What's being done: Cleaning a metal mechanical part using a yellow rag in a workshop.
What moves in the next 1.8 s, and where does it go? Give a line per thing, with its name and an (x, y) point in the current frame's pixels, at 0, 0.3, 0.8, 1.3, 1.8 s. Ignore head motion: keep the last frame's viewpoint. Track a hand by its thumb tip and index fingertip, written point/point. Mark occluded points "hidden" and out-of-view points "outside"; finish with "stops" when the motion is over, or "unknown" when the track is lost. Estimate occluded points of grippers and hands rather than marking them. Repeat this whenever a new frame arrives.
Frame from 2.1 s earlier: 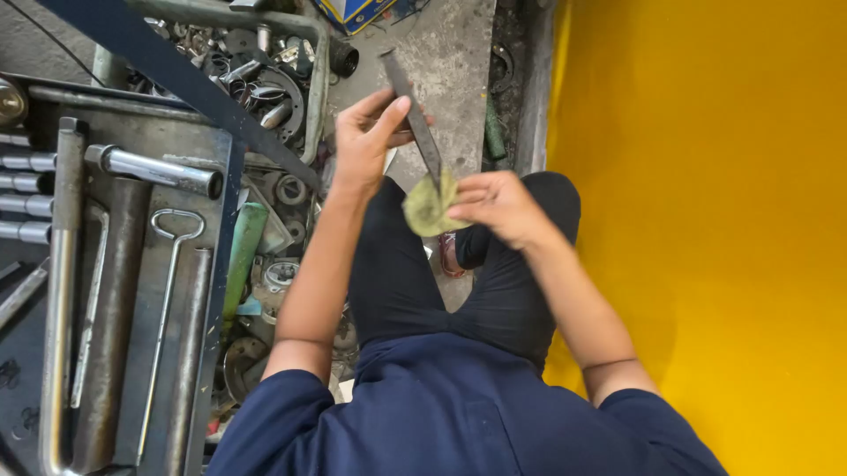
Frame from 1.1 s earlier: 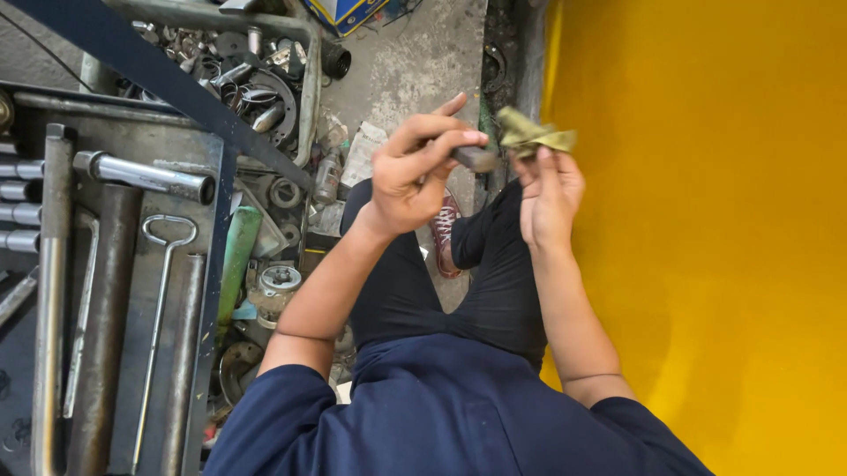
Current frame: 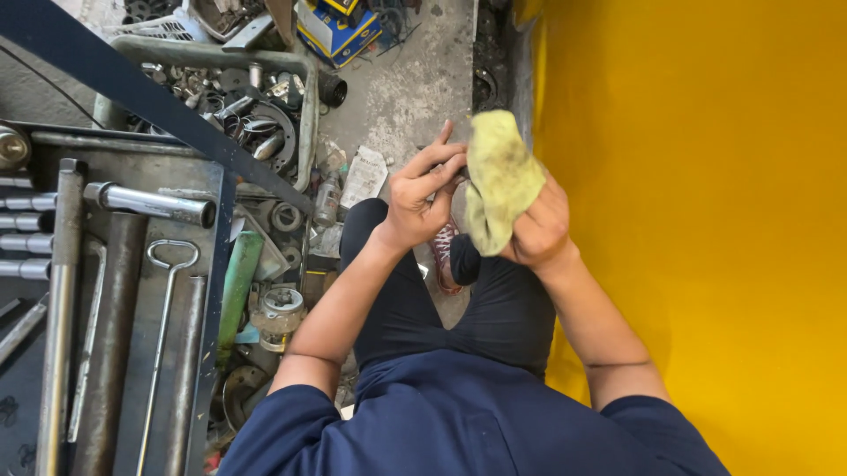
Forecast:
yellow rag: (500, 178) (495, 180) (505, 183) (513, 187) (519, 158)
left hand: (452, 173)/(469, 155) (457, 172)/(473, 156) (456, 176)/(469, 160) (456, 178)/(466, 161) (445, 177)/(447, 161)
right hand: (472, 208)/(482, 180) (467, 213)/(480, 184) (481, 203)/(491, 176) (481, 199)/(491, 178) (511, 186)/(511, 164)

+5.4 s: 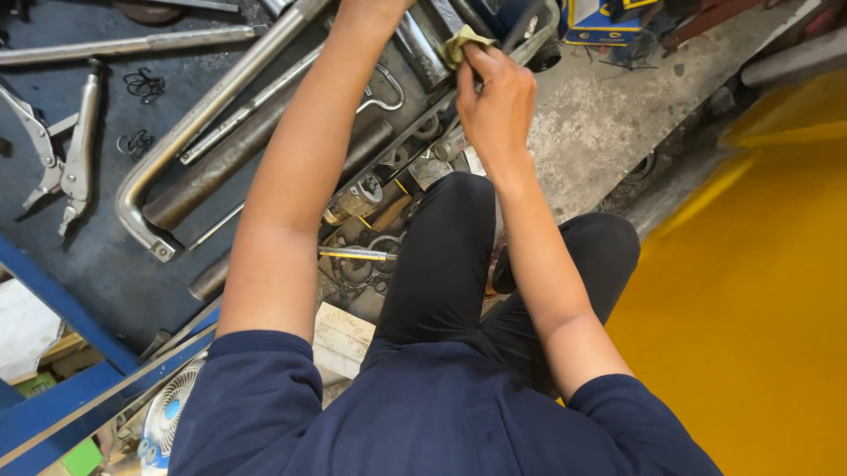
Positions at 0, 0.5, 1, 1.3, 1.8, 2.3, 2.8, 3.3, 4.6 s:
yellow rag: (464, 44) (555, 51) (521, 66) (532, 64) (567, 61) (525, 91) (477, 111) (490, 136) (500, 182)
right hand: (468, 61)/(466, 44) (591, 47)/(583, 38) (556, 60)/(550, 50) (570, 60)/(565, 49) (610, 42)/(607, 22) (507, 69)/(517, 69) (460, 102)/(464, 95) (476, 145)/(480, 126) (480, 189)/(478, 180)

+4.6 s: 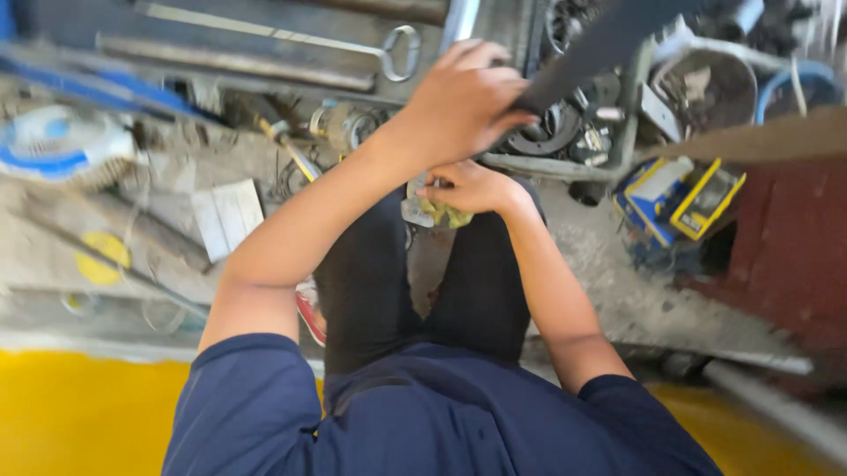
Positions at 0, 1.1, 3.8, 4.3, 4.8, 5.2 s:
yellow rag: (447, 210) (443, 177) (405, 52) outside hidden hidden
left hand: (533, 123)/(524, 89) (458, 119)/(480, 101) unknown
right hand: (427, 197)/(436, 192) (437, 166)/(443, 161) (370, 10)/outside outside unknown

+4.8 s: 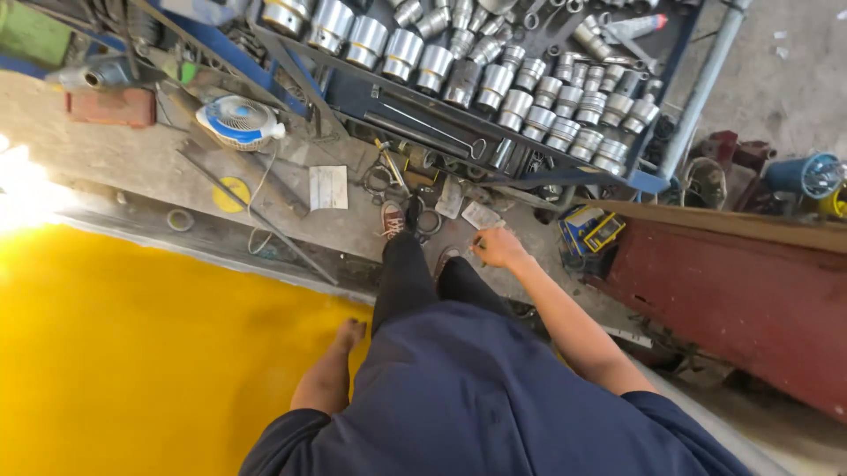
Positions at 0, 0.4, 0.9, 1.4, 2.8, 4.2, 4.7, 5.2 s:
yellow rag: (479, 243) (466, 272) (479, 318) (531, 270) (628, 213) (517, 223) (526, 230) (527, 225)
chrome socket: hidden hidden hidden hidden (581, 224) (502, 215) (511, 225) (507, 252)
left hand: (369, 330)/(365, 331) (388, 285)/(372, 274) (481, 340)/(477, 330) (526, 264)/(523, 263) (575, 213)/(587, 213) (466, 210)/(506, 207) (493, 222)/(512, 216) (504, 250)/(507, 243)
right hand: (454, 250)/(459, 245) (452, 270)/(451, 265) (483, 308)/(478, 306) (543, 276)/(540, 268) (623, 230)/(626, 214) (517, 254)/(515, 228) (534, 251)/(525, 229) (528, 246)/(524, 224)

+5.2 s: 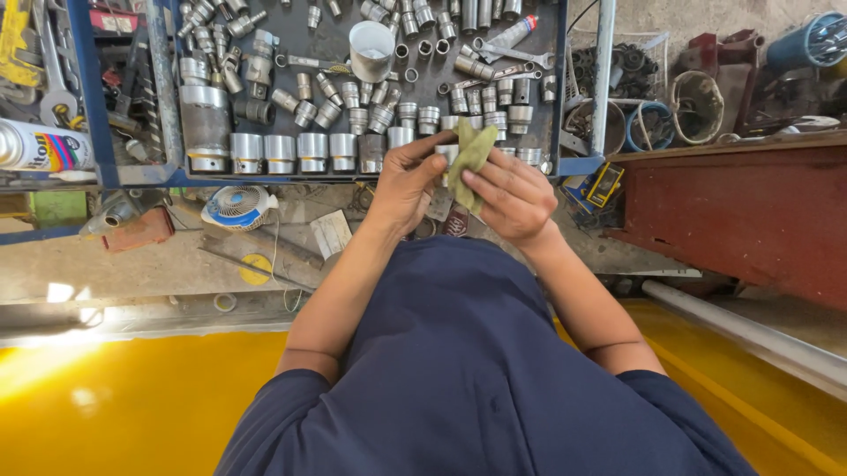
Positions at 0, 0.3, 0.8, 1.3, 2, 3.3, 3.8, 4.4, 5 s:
yellow rag: (470, 159) (481, 146) (458, 141) (462, 142) (459, 147) (445, 134) (443, 145) (445, 166) (436, 165)
chrome socket: (447, 157) (456, 143) (448, 140) (440, 137) hidden hidden (444, 172) hidden hidden
left hand: (442, 161)/(451, 136) (442, 152)/(457, 123) (436, 159)/(448, 135) (429, 150)/(442, 124) (435, 148)/(448, 125) (423, 139)/(434, 117) (424, 152)/(439, 138) (427, 161)/(436, 151) (424, 161)/(431, 147)
right hand: (468, 185)/(465, 167) (474, 172)/(476, 151) (445, 196)/(458, 150) (447, 205)/(461, 154) (454, 188)/(468, 147) (458, 176)/(459, 148) (451, 182)/(462, 146) (453, 204)/(449, 179) (445, 206)/(449, 173)

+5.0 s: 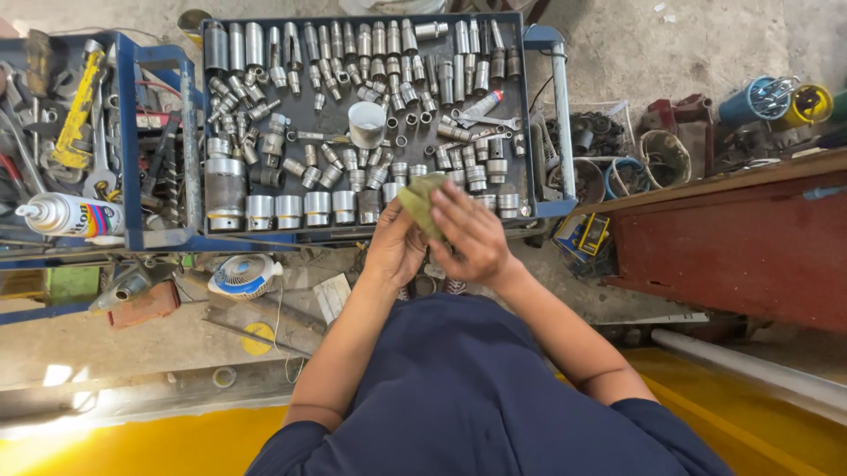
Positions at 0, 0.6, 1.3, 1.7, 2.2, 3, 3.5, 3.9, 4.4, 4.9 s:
yellow rag: (422, 202) (432, 211) (428, 213) (437, 209) (425, 204) (408, 217) (427, 212) (441, 214) (453, 190) (467, 185)
chrome socket: hidden hidden hidden hidden hidden hidden (412, 210) (432, 222) (446, 203) (452, 190)
left hand: (414, 206)/(420, 193) (421, 211)/(427, 194) (424, 214)/(427, 194) (418, 210)/(428, 198) (410, 200)/(421, 188) (393, 198)/(417, 186) (420, 198)/(426, 190) (423, 197)/(427, 197) (440, 215)/(436, 187) (443, 203)/(444, 174)
right hand: (433, 238)/(433, 208) (435, 238)/(437, 209) (433, 236)/(438, 205) (439, 231)/(443, 208) (439, 233)/(430, 210) (420, 254)/(409, 221) (441, 222)/(437, 200) (446, 217)/(441, 200) (457, 198)/(460, 180) (467, 186)/(465, 172)

